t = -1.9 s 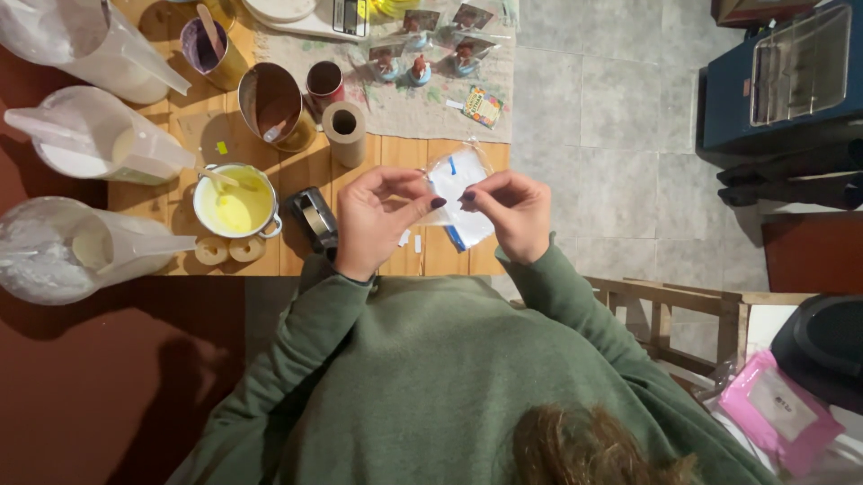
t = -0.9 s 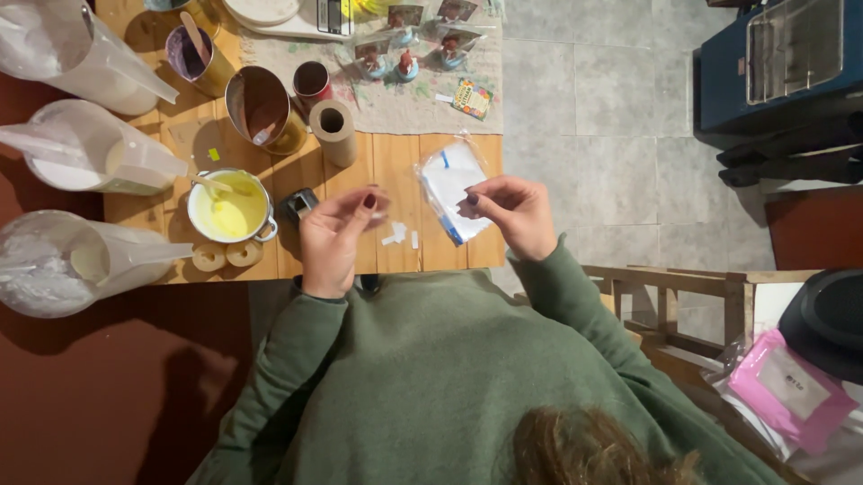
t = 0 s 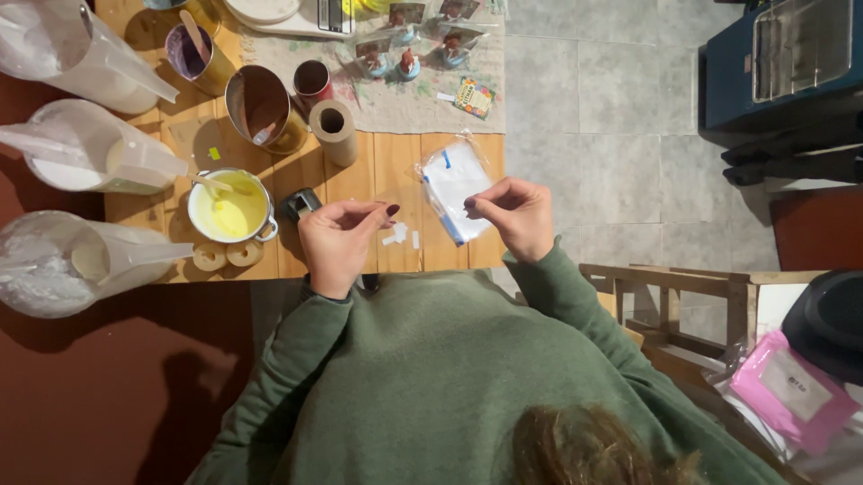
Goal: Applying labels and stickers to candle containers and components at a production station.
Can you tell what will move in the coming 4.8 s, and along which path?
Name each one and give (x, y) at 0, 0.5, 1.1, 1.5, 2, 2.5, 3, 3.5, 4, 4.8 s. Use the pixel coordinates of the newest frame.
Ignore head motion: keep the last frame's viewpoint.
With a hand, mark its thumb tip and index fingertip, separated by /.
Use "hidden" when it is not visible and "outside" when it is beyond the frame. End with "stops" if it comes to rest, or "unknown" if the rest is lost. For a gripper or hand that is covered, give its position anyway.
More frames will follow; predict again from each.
small clear cellophane bag: (434, 218) (435, 221) (433, 219) (426, 213) (413, 218) (412, 228) (420, 231) (421, 193) (418, 171) (429, 171)
left hand: (380, 209)/(382, 204) (389, 212)/(391, 205) (384, 205)/(384, 201) (372, 199)/(390, 194) (377, 197)/(372, 195) (393, 203)/(394, 197) (404, 208)/(406, 200) (366, 199)/(379, 187) (364, 177)/(363, 170) (388, 179)/(389, 176)
right hand: (475, 201)/(476, 201) (476, 203)/(472, 203) (472, 202)/(473, 203) (487, 191)/(479, 183) (449, 238)/(455, 226) (433, 207)/(428, 205) (435, 199)/(432, 198) (480, 158)/(474, 149) (475, 172)/(495, 87) (566, 113)/(477, 92)

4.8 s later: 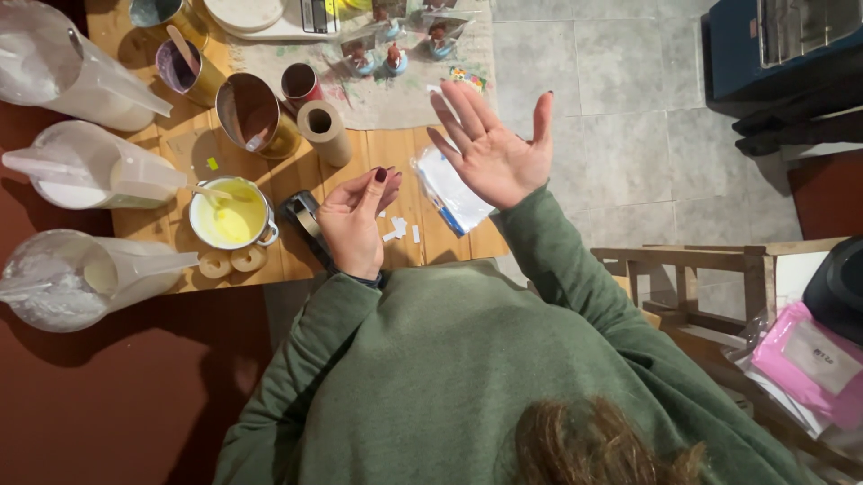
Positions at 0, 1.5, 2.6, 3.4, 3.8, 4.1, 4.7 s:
small clear cellophane bag: (418, 164) (445, 165) (429, 191) (432, 187) (429, 190) (426, 193) (404, 215)
left hand: (377, 176)/(378, 173) (393, 181)/(381, 166) (408, 168)/(407, 161) (411, 174)/(394, 153) (407, 190)/(396, 157) (415, 217)/(418, 195) (446, 303)/(436, 287)
right hand: (553, 93)/(459, 79) (478, 136)/(476, 131) (454, 170)/(451, 169) (442, 200)/(451, 170) (454, 192)/(455, 185) (446, 200)/(453, 188) (451, 222)/(443, 216)

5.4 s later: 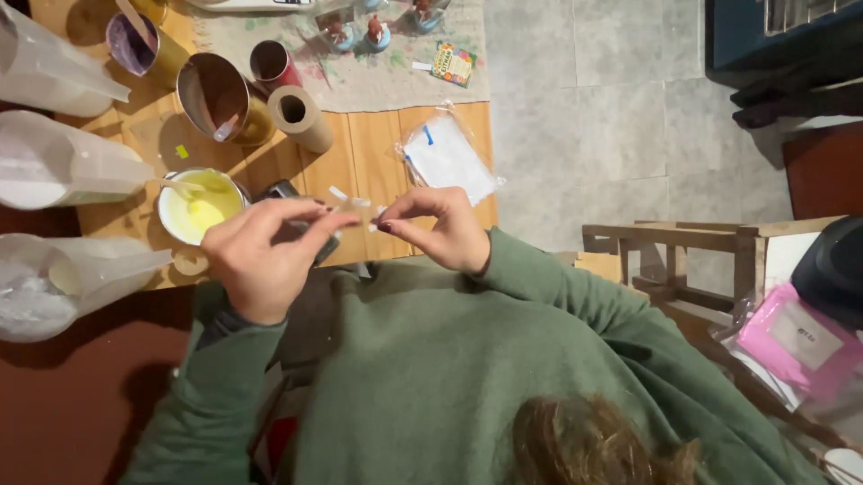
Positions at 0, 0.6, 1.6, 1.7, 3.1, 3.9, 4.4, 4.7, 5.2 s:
small clear cellophane bag: (361, 229) (383, 212) (347, 196) (349, 202) (324, 127) (331, 129) (322, 125) stops
left hand: (340, 204)/(314, 203) (322, 210)/(345, 188) (314, 190)/(328, 160) (312, 187)/(327, 162) (304, 123)/(300, 116) (306, 123)/(305, 115) (296, 126)/(298, 123) (306, 158)/(290, 111) (341, 155)/(295, 115)
right hand: (388, 224)/(385, 218) (428, 195)/(425, 192) (357, 171)/(342, 172) (354, 166)/(334, 169) (353, 123)/(352, 124) (355, 120)/(345, 115) (345, 125)/(336, 107) (345, 122)/(331, 107) (344, 117)/(329, 103)

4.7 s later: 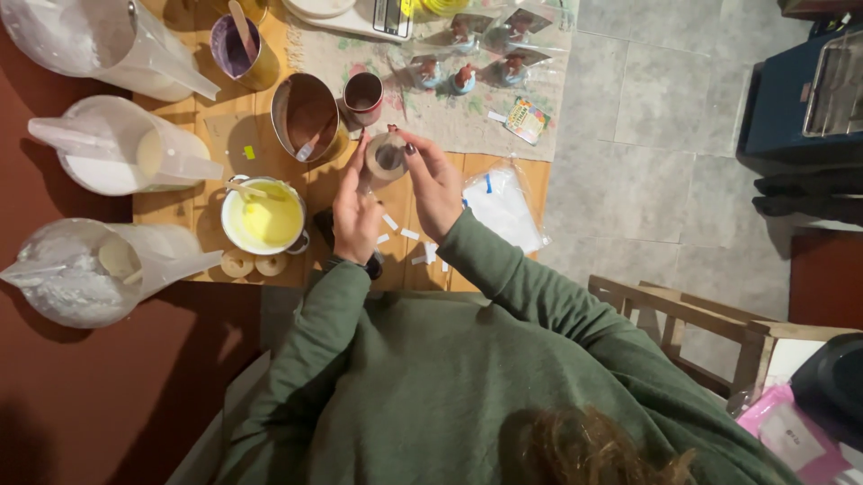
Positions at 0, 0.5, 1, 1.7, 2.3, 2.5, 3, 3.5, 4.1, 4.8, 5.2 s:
left hand: (369, 181)/(363, 135) (400, 183)/(368, 140) (404, 173)/(365, 139) (411, 169)/(369, 134) (407, 170)/(368, 134) (409, 172)/(369, 134) (408, 170)/(367, 132) (399, 183)/(362, 131) (384, 187)/(349, 132) (389, 183)/(360, 135) (393, 181)/(365, 144)
right hand: (409, 152)/(398, 135) (408, 146)/(396, 131) (403, 150)/(393, 132) (410, 142)/(397, 138) (420, 128)/(409, 132) (421, 141)/(409, 146) (416, 136)/(401, 145) (414, 151)/(406, 154) (414, 161)/(414, 132) (409, 189)/(394, 122) (404, 179)/(399, 146)

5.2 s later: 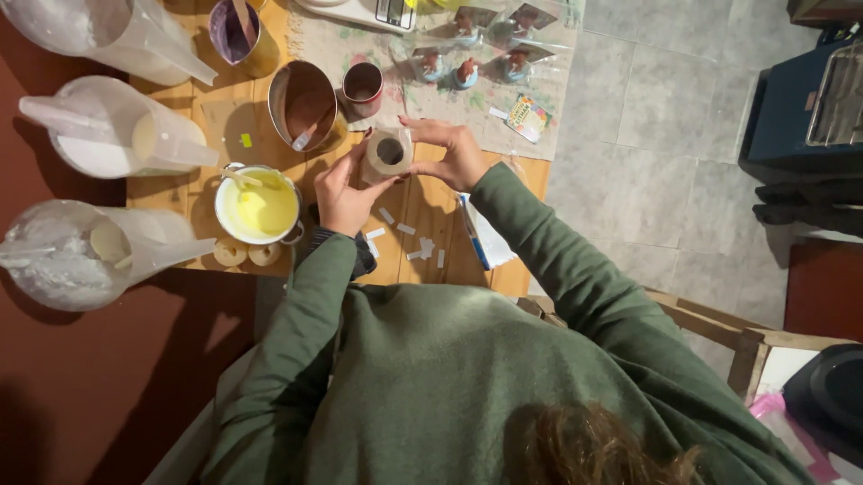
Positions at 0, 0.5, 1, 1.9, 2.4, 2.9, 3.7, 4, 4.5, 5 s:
small clear cellophane bag: (388, 152) (394, 155) (427, 167) (439, 170) (439, 162) stops
tall beige hollow cylinder: (387, 155) (392, 157) (426, 169) stops
left hand: (396, 174)/(369, 136) (399, 178)/(382, 146) (429, 189)/(401, 162) (423, 157)/(434, 140) (430, 146)/(432, 137) (436, 146)/(436, 137) (414, 89)/(417, 84) (433, 112)/(435, 107) (432, 137)/(430, 131) (429, 142)/(429, 132)
right hand: (407, 173)/(403, 139) (412, 176)/(407, 145) (454, 185)/(450, 151) (461, 168)/(466, 148) (448, 152)/(455, 145) (451, 159)/(456, 145) (446, 162)/(455, 149) (447, 162)/(455, 150) (452, 139)/(455, 136) (460, 126)/(460, 121)

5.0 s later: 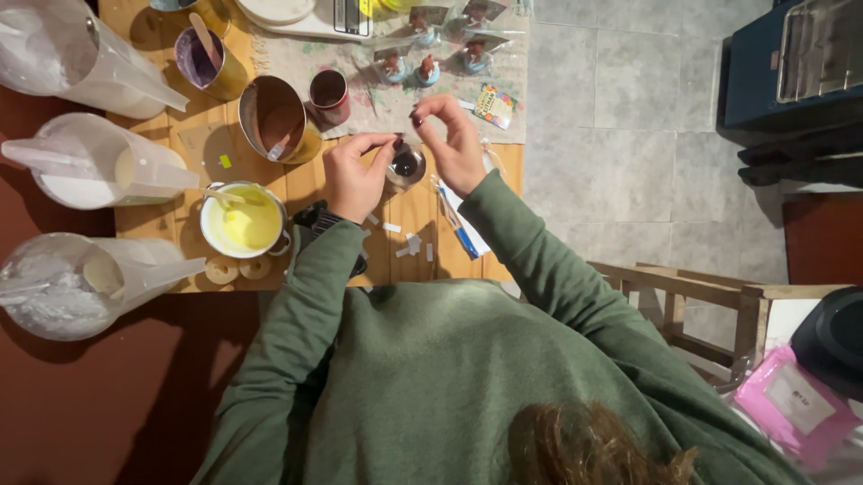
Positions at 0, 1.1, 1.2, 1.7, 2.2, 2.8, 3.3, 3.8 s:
small clear cellophane bag: (405, 160) (377, 177) stops
piece of clear tape: hidden hidden hidden hidden (348, 273) (350, 269) (350, 266) (390, 248)
left hand: (390, 145)/(389, 135) (312, 304)/(305, 295) (319, 303)/(308, 294) (327, 296)/(318, 287) (319, 295)/(328, 280) (322, 289)/(334, 278) (328, 287)/(339, 279) (333, 296)/(333, 270)
right hand: (418, 126)/(418, 121) (358, 268)/(357, 268) (347, 267)/(348, 266) (348, 274)/(353, 276) (352, 280)/(358, 281) (353, 271)/(361, 270) (355, 273)/(362, 268) (395, 256)/(402, 258)

